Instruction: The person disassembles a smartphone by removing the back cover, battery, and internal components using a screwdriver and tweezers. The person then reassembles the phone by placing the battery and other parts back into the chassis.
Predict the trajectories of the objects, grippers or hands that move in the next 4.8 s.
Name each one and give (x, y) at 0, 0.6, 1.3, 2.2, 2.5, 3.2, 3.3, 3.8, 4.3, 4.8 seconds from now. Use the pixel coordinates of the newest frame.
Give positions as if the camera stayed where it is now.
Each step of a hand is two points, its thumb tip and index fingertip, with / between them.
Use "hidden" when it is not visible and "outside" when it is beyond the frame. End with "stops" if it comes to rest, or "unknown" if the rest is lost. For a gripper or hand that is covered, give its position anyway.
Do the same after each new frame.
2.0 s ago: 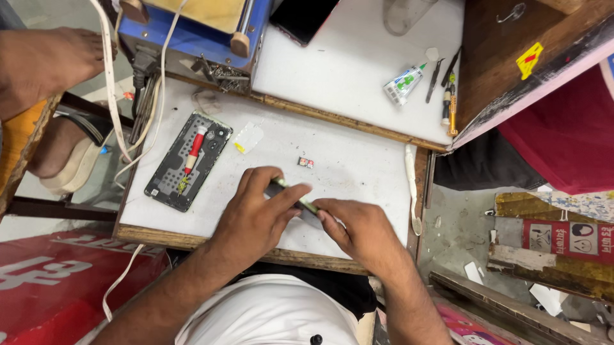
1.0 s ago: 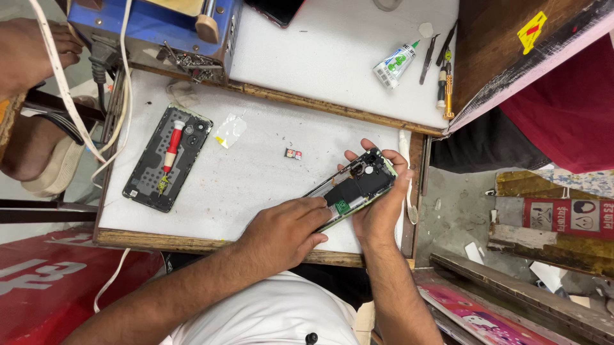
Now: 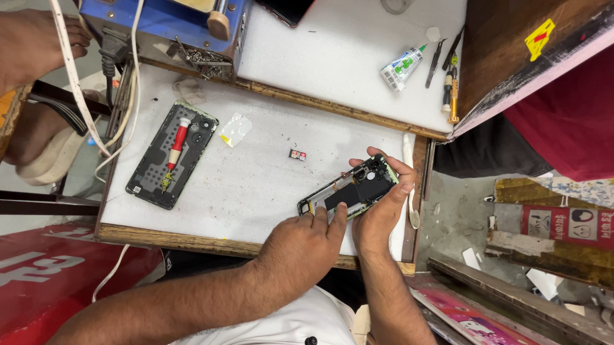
opened phone body with battery: (348, 194) (344, 195) (345, 194) (354, 194) (352, 190) (340, 189) (353, 185) (369, 184) (359, 178) (352, 202)
green-edged phone midframe: (348, 192) (344, 193) (345, 192) (357, 191) (355, 186) (342, 187) (356, 183) (372, 184) (365, 174) (354, 201)
red screwdriver: (177, 149) (177, 149) (177, 149) (177, 149) (177, 149) (177, 149) (177, 149) (177, 149) (177, 149) (184, 135)
left hand: (319, 241)/(335, 206) (323, 239)/(329, 205) (323, 234)/(326, 212) (345, 226)/(343, 193) (356, 229)/(357, 203) (359, 227)/(357, 197) (361, 230)/(368, 185) (359, 224)/(381, 198) (362, 215)/(375, 175) (187, 145)/(174, 130)
right hand: (410, 187)/(385, 161) (405, 189)/(386, 167) (402, 188)/(387, 165) (335, 220)/(386, 168) (336, 216)/(388, 175) (374, 207)/(387, 167) (372, 211)/(388, 173) (367, 216)/(389, 186) (380, 208)/(398, 184) (420, 189)/(393, 175)

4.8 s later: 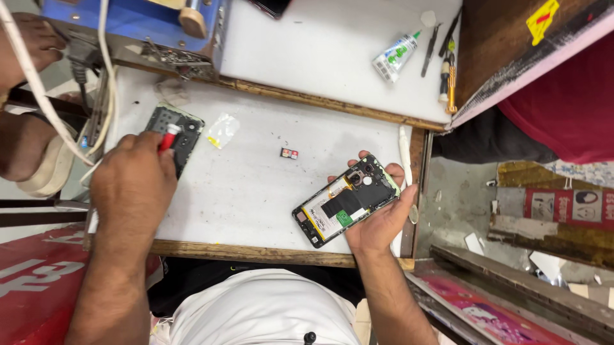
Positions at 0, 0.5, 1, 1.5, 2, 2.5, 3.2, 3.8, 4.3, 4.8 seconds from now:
opened phone body with battery: (345, 201) (340, 204) (351, 199) (353, 187) (351, 196) (340, 204) (332, 204) (309, 206) (298, 198) (297, 198)
green-edged phone midframe: (347, 199) (343, 202) (359, 194) (360, 186) (356, 194) (341, 202) (332, 201) (311, 189) (299, 170) (298, 169)
red screwdriver: (165, 145) (278, 185) (351, 203) (347, 201) (343, 199) (168, 132) (152, 136) stops
left hand: (171, 154)/(155, 139) (281, 189)/(266, 157) (359, 212)/(354, 191) (352, 219)/(370, 206) (355, 211)/(341, 188) (185, 144)/(154, 86) (307, 245)/(319, 190) (286, 224)/(293, 179) (261, 193)/(275, 169) (261, 189)/(273, 168)
right hand: (415, 184)/(386, 171) (395, 179)/(378, 172) (400, 178)/(382, 171) (398, 177)/(381, 171) (402, 181)/(382, 175) (403, 182)/(380, 172) (404, 186)/(375, 166) (392, 200)/(398, 179) (325, 199)/(326, 186) (324, 196)/(323, 186)

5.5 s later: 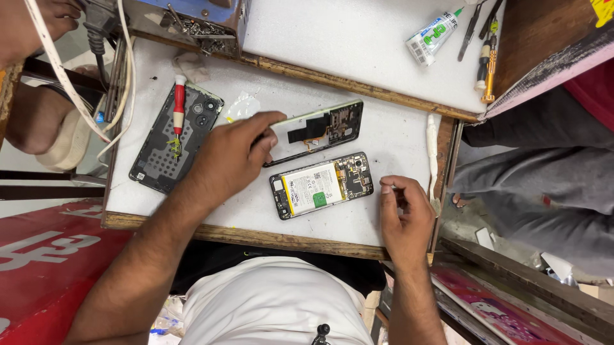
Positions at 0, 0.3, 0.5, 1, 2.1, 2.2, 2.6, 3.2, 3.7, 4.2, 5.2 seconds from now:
opened phone body with battery: (321, 186) (321, 186) (321, 186) (323, 185) (335, 187) (342, 191) (346, 190) (343, 187) (349, 187) (340, 187) (339, 185)
left hand: (276, 140)/(283, 117) (271, 123)/(265, 95) (271, 173)/(265, 145) (290, 227)/(294, 171) (325, 209)/(330, 195) (343, 200)/(349, 184) (356, 185)/(357, 173) (340, 227)/(344, 199) (349, 233)/(348, 198) (324, 229)/(328, 219) (323, 235)/(323, 232)
right hand: (386, 187)/(386, 179) (392, 196)/(388, 187) (392, 199)/(388, 189) (381, 201)/(379, 184) (387, 188)/(352, 158) (386, 187)/(351, 159) (384, 188)/(350, 158) (390, 192)/(354, 158) (391, 193)/(356, 161) (383, 188)/(343, 158) (380, 186)/(341, 158)

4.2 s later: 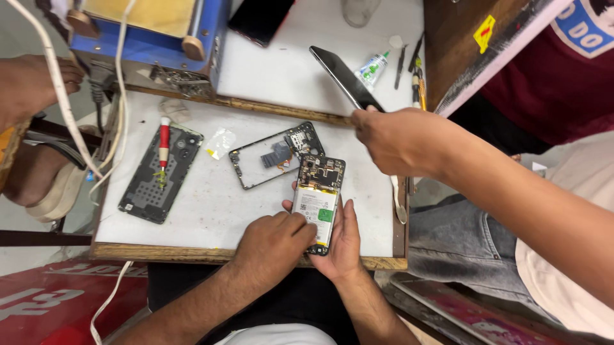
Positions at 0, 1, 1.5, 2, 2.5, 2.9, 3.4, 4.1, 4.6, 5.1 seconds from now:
opened phone body with battery: (317, 204) (315, 203) (315, 205) (319, 204) (321, 208) (321, 207) (323, 209) (329, 204) (336, 200) (318, 214)
smartphone with black screen and pale back: (347, 83) (347, 83) (347, 83) (320, 53) (314, 29) (274, 0) (260, 26) hidden hidden hidden
left hand: (305, 242)/(307, 232) (305, 248)/(304, 244) (328, 160)/(329, 137) (324, 108)/(352, 83) (311, 81)/(334, 53) (256, 39)/outside (272, 60)/(293, 31) (296, 258)/(293, 240) (300, 243)/(296, 226) (267, 207)/(266, 193)
right hand: (353, 199)/(315, 178) (351, 198)/(315, 179) (350, 194)/(315, 181) (356, 197)/(320, 179) (355, 199)/(317, 180) (356, 198)/(314, 181) (358, 200)/(321, 182) (361, 202)/(324, 185) (361, 206)/(332, 183) (353, 220)/(360, 195)

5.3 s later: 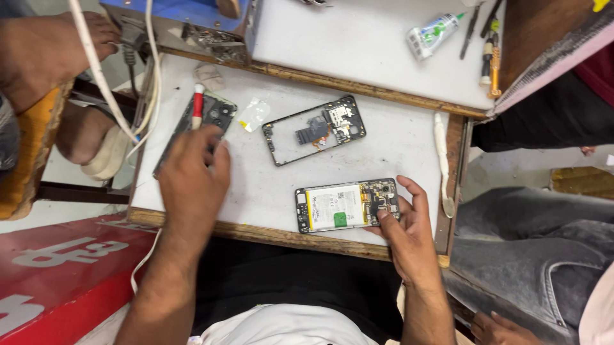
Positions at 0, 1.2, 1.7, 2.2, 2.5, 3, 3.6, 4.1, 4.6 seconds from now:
opened phone body with battery: (347, 205) (342, 197) (337, 197) (334, 199) (337, 199) (335, 199) (336, 197) (337, 204) (339, 201)
red screwdriver: (197, 115) (279, 186) hidden hidden hidden hidden hidden hidden (270, 187)
left hand: (224, 147)/(216, 131) (294, 190)/(280, 164) (305, 209)/(301, 198) (298, 212)/(300, 198) (309, 198)/(297, 196) (292, 208)/(313, 189) (308, 192)/(293, 179) (305, 206)/(295, 184) (289, 187)/(272, 164)
right hand: (381, 211)/(397, 178) (309, 267)/(304, 252) (288, 263)/(285, 239) (290, 258)/(289, 238) (305, 240)/(304, 224) (307, 232)/(306, 218) (304, 233)/(303, 219) (299, 250)/(298, 236) (325, 236)/(324, 219)

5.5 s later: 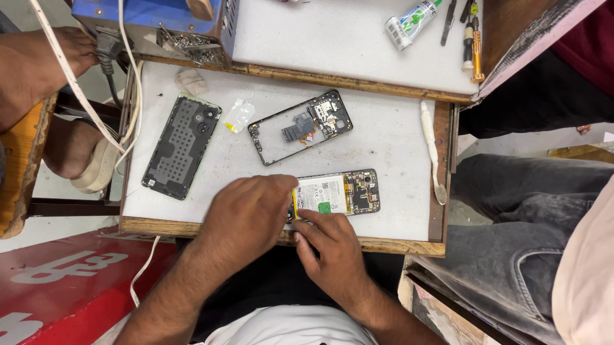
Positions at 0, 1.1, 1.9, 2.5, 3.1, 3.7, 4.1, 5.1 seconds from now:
opened phone body with battery: (329, 196) (322, 196) (300, 194) (300, 194) (326, 194) (332, 195) (328, 199) (324, 202)
red screwdriver: hidden (274, 191) (234, 194) (266, 197) hidden hidden hidden hidden
left hand: (287, 200)/(290, 179) (287, 191)/(273, 171) (249, 194)/(224, 172) (282, 199)/(269, 174) (296, 227)/(313, 208) (292, 207)/(284, 203) (289, 219)/(301, 198) (294, 207)/(290, 202)
right hand: (298, 237)/(295, 221) (297, 206)/(299, 191) (310, 178)/(314, 168) (329, 173)/(333, 164) (298, 253)/(292, 236) (299, 249)/(292, 234) (299, 245)/(295, 233) (300, 242)/(298, 230)

